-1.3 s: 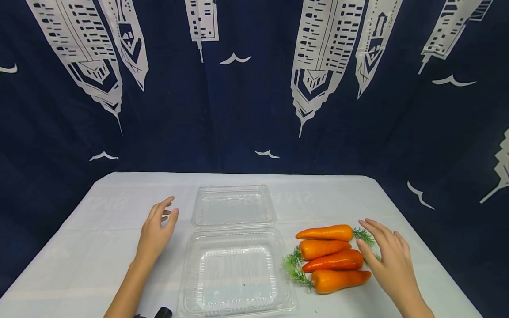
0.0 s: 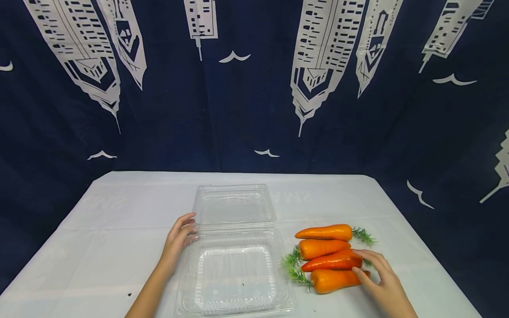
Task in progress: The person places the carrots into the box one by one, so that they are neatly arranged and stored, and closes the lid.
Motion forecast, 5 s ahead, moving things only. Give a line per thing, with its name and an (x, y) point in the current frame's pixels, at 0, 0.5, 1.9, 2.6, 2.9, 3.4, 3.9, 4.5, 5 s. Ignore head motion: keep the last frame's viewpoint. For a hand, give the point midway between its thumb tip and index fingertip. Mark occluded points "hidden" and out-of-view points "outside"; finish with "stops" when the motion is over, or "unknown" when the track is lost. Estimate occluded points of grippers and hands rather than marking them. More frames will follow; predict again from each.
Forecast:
orange carrot with green leaves: (336, 280) (336, 280) (336, 283) (336, 285) (337, 284) (346, 279) (356, 269) (322, 245) (284, 231)
right hand: (357, 258) (354, 266) (343, 284) (344, 287) (345, 285) (355, 280) (364, 271) (331, 246) (293, 233)

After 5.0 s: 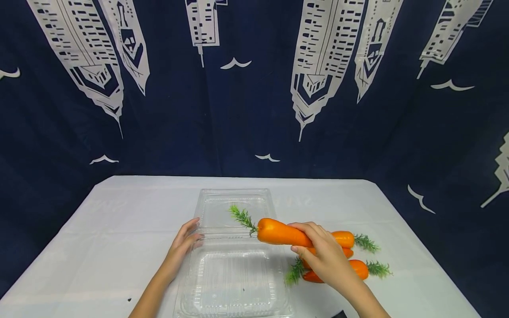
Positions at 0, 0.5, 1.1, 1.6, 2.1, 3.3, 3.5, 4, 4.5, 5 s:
orange carrot with green leaves: (284, 234) (254, 238) (237, 250) (238, 252) (237, 254) (237, 256) (237, 256) (238, 260) stops
right hand: (294, 237) (265, 240) (249, 251) (250, 253) (248, 253) (251, 254) (251, 254) (249, 254) (257, 240) (270, 230)

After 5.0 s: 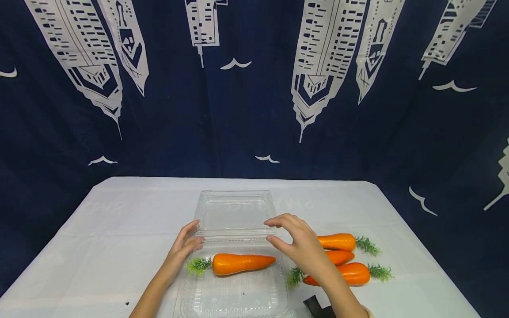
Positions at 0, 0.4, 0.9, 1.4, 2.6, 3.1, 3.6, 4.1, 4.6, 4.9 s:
red-orange carrot with green leaves: (348, 275) (348, 275) (348, 275) (348, 275) (341, 274) (341, 277) (340, 282) (340, 281) (341, 275) (340, 271)
right hand: (270, 232) (281, 230) (307, 242) (341, 256) (348, 272) (349, 279) (349, 285) (350, 285) (346, 277) (348, 274)

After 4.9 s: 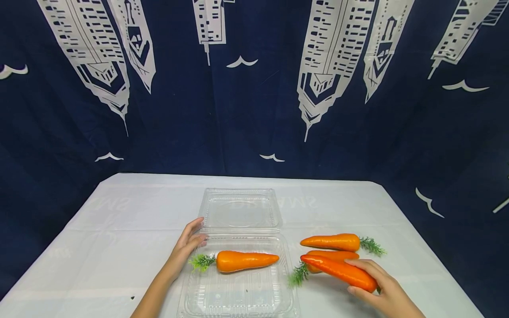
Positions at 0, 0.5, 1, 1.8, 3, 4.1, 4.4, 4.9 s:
red-orange carrot with green leaves: (344, 271) (338, 266) (318, 265) (268, 269) (237, 269) (235, 273) (234, 273) (235, 277)
right hand: (352, 275) (346, 270) (327, 269) (277, 271) (247, 269) (249, 269) (248, 271) (252, 270)

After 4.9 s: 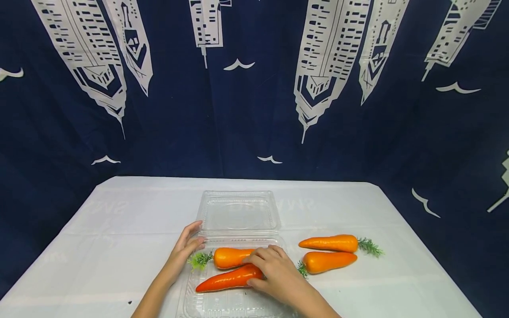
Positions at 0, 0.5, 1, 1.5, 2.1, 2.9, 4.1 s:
right hand: (251, 272) (261, 259) (277, 243) (305, 244) (330, 252) (334, 259) (329, 266)

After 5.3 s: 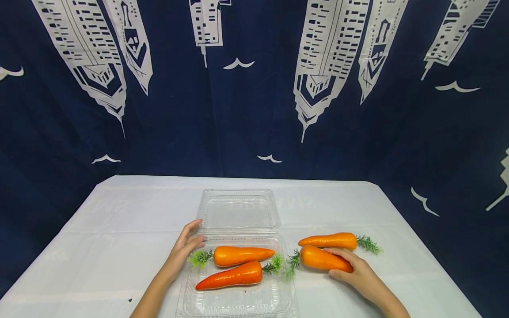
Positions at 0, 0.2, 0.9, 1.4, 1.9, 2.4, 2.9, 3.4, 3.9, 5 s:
orange carrot with green leaves: (324, 260) (325, 258) (331, 251) (339, 248) (337, 246) (324, 248) (315, 249) (309, 251) (286, 254) (245, 285)
right hand: (331, 260) (331, 259) (338, 253) (346, 250) (345, 248) (334, 250) (325, 251) (318, 253) (296, 257) (254, 285)

